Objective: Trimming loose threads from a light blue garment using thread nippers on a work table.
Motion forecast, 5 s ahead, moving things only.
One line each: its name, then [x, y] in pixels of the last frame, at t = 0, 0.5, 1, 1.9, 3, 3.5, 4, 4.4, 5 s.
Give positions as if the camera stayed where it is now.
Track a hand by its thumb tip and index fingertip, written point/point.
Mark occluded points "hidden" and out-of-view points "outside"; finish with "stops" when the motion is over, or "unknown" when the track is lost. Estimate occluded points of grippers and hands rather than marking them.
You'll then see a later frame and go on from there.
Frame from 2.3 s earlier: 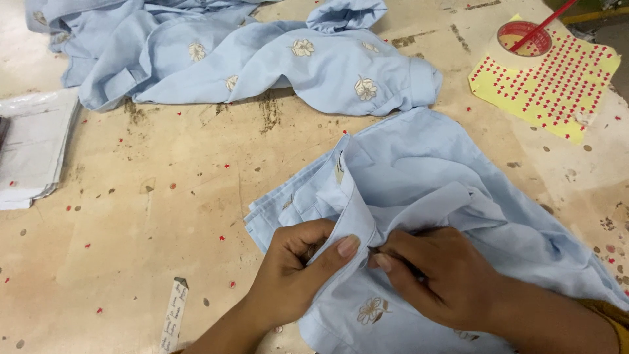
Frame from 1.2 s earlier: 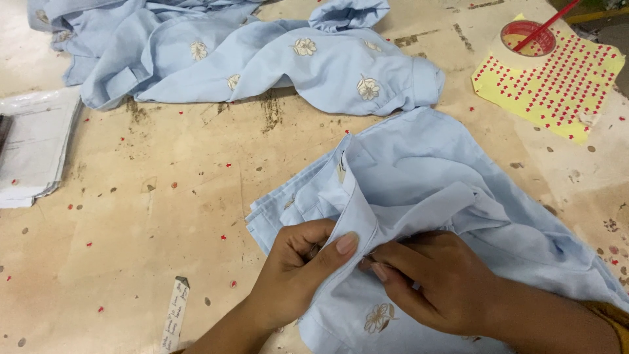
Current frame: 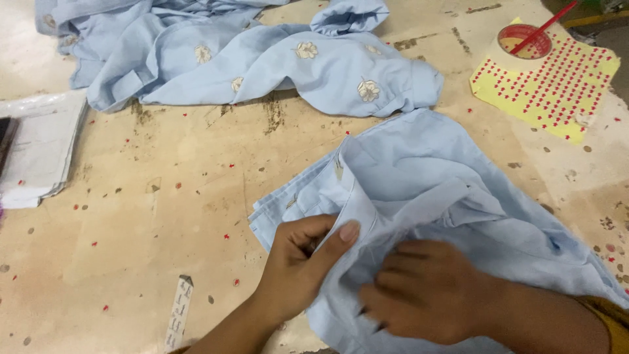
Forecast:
light blue embroidered shirt: [425, 218] [423, 207] [420, 206] [421, 216] [423, 219] stops
blue-handled thread nippers: [374, 320] [401, 262] [406, 260] hidden hidden hidden [400, 305] [401, 306] [413, 305]
left hand: [356, 226]/[330, 263] [358, 230]/[359, 259] [358, 231]/[342, 265] [359, 237]/[370, 255] [361, 240]/[370, 257] [362, 243]/[364, 271] [363, 245]/[370, 264] [363, 248]/[360, 273] [364, 248]/[349, 279]
right hand: [367, 311]/[381, 299] [385, 249]/[383, 247] [413, 238]/[398, 243] [367, 278]/[364, 278] [366, 280]/[369, 279] [367, 278]/[365, 286] [369, 281]/[368, 309] [370, 282]/[382, 319] [390, 286]/[397, 315]

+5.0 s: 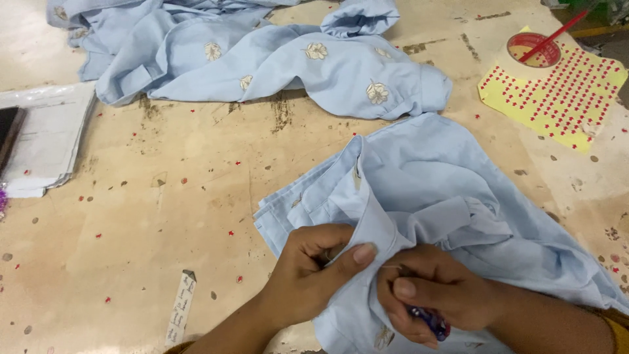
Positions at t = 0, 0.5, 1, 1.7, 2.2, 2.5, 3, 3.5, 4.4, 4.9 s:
light blue embroidered shirt: [431, 223] [429, 205] [428, 223] [431, 214] [430, 219] stops
blue-handled thread nippers: [419, 307] [434, 273] [381, 318] [391, 294] [398, 275] [396, 275] [396, 276] [405, 271] [392, 282] [389, 278]
left hand: [370, 248]/[355, 278] [367, 247]/[377, 265] [369, 244]/[354, 277] [363, 237]/[353, 250] [362, 235]/[339, 270] [366, 241]/[334, 274] [367, 242]/[342, 276] [369, 245]/[368, 275] [368, 244]/[329, 278] [368, 246]/[326, 278]
right hand: [396, 287]/[402, 316] [388, 260]/[390, 257] [383, 294]/[367, 283] [380, 255]/[384, 250] [384, 274]/[378, 271] [384, 274]/[383, 275] [380, 275]/[381, 273] [386, 273]/[378, 288] [387, 285]/[376, 284] [384, 280]/[380, 281]

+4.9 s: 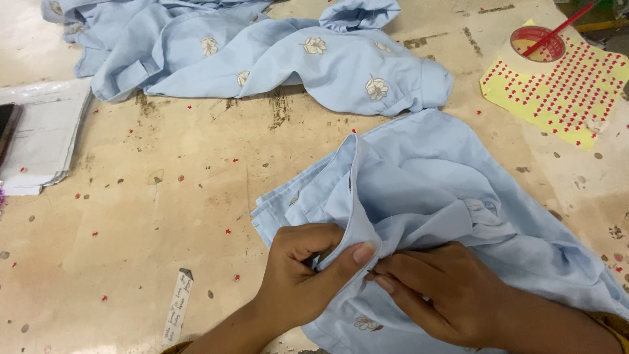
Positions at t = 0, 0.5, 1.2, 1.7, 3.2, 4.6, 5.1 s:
blue-handled thread nippers: [389, 278] [390, 279] [394, 285] [392, 289] [395, 265] [401, 267] [411, 290]
left hand: [368, 246]/[324, 278] [371, 248]/[333, 279] [371, 245]/[340, 277] [375, 246]/[361, 275] [361, 238]/[330, 274] [365, 248]/[366, 277] [363, 249]/[318, 276]
right hand: [384, 280]/[381, 280] [381, 279]/[389, 285] [384, 272]/[382, 277] [395, 269]/[388, 279] [401, 276]/[388, 258] [399, 274]/[398, 293] [395, 274]/[389, 301]

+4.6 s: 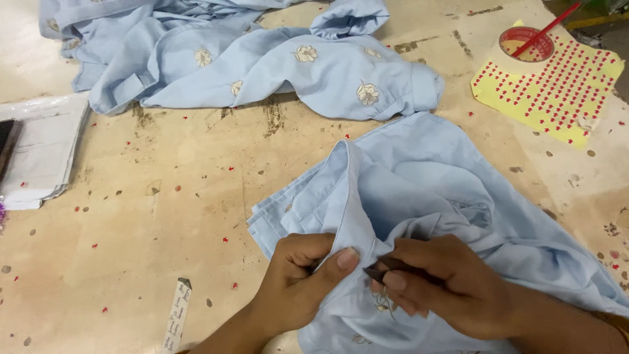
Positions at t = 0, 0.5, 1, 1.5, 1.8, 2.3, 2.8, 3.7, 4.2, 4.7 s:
light blue embroidered shirt: [424, 222] [421, 225] [413, 206] [423, 225] stops
blue-handled thread nippers: [391, 270] [403, 293] [436, 246] [365, 293] [387, 262] [382, 263] [382, 264] [380, 270] stops
left hand: [356, 253]/[358, 282] [353, 254]/[310, 282] [352, 247]/[329, 276] [348, 231]/[310, 264] [349, 235]/[315, 273] [351, 242]/[313, 278] [353, 243]/[317, 280] [354, 239]/[321, 277] [354, 240]/[334, 278] [355, 242]/[327, 280]
right hand: [388, 278]/[390, 297] [386, 278]/[382, 305] [420, 259]/[407, 234] [372, 289]/[364, 279] [382, 266]/[376, 262] [377, 270]/[381, 270] [378, 271]/[389, 271] [378, 276]/[389, 280] stops

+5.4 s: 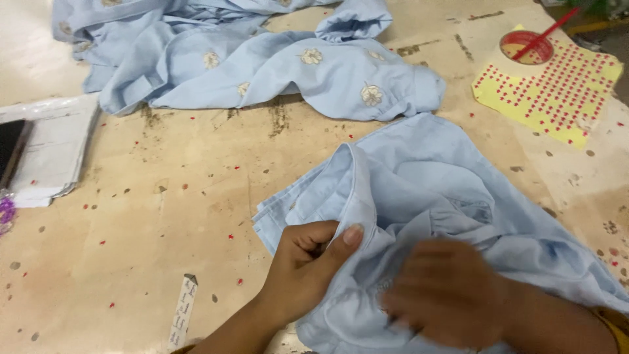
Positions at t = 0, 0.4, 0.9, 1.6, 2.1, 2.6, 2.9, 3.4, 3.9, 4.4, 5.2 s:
light blue embroidered shirt: [427, 222] [425, 213] [428, 222] [428, 191] [428, 214] stops
blue-handled thread nippers: [400, 274] [410, 279] [375, 304] [429, 242] [403, 271] [413, 285] [376, 272] [375, 268] [375, 270] [384, 271] [393, 261]
left hand: [359, 229]/[324, 267] [364, 240]/[343, 281] [373, 245]/[331, 276] [348, 231]/[349, 252] [342, 217]/[340, 241] [350, 222]/[336, 252] [354, 227]/[350, 251] [357, 231]/[354, 253] [358, 232]/[352, 256] [362, 239]/[350, 263] [359, 240]/[349, 268]
right hand: [400, 316]/[412, 315] [377, 270]/[379, 263] [381, 286]/[374, 285] [386, 254]/[399, 221] [386, 260]/[402, 270] [404, 291]/[394, 280] [373, 277]/[372, 269] [374, 274]/[379, 273] [373, 273]/[381, 273] [393, 268]/[389, 277] [392, 266]/[388, 263]

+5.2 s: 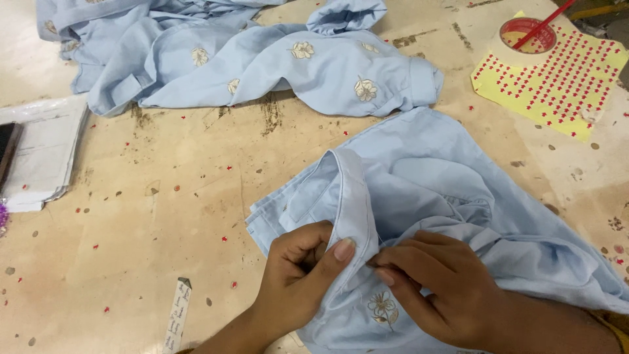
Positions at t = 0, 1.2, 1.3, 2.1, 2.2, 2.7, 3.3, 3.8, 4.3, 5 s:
blue-handled thread nippers: [385, 266] [380, 267] [380, 267] [379, 267] [380, 267] [380, 268] [392, 268] [379, 274] [379, 274] [371, 282]
left hand: [349, 245]/[340, 274] [353, 249]/[356, 268] [352, 249]/[358, 268] [354, 251]/[352, 274] [354, 250]/[352, 272] [356, 252]/[357, 271] [360, 253]/[360, 267] [354, 249]/[356, 270] [353, 251]/[356, 269] [359, 254]/[367, 271]
right hand: [384, 272]/[380, 268] [374, 270]/[383, 272] [377, 270]/[381, 271] [376, 271]/[384, 272] [377, 270]/[386, 273] [376, 269]/[386, 272] [382, 271]/[387, 270] [377, 276]/[380, 282] [375, 277]/[380, 281] [375, 277]/[377, 277]

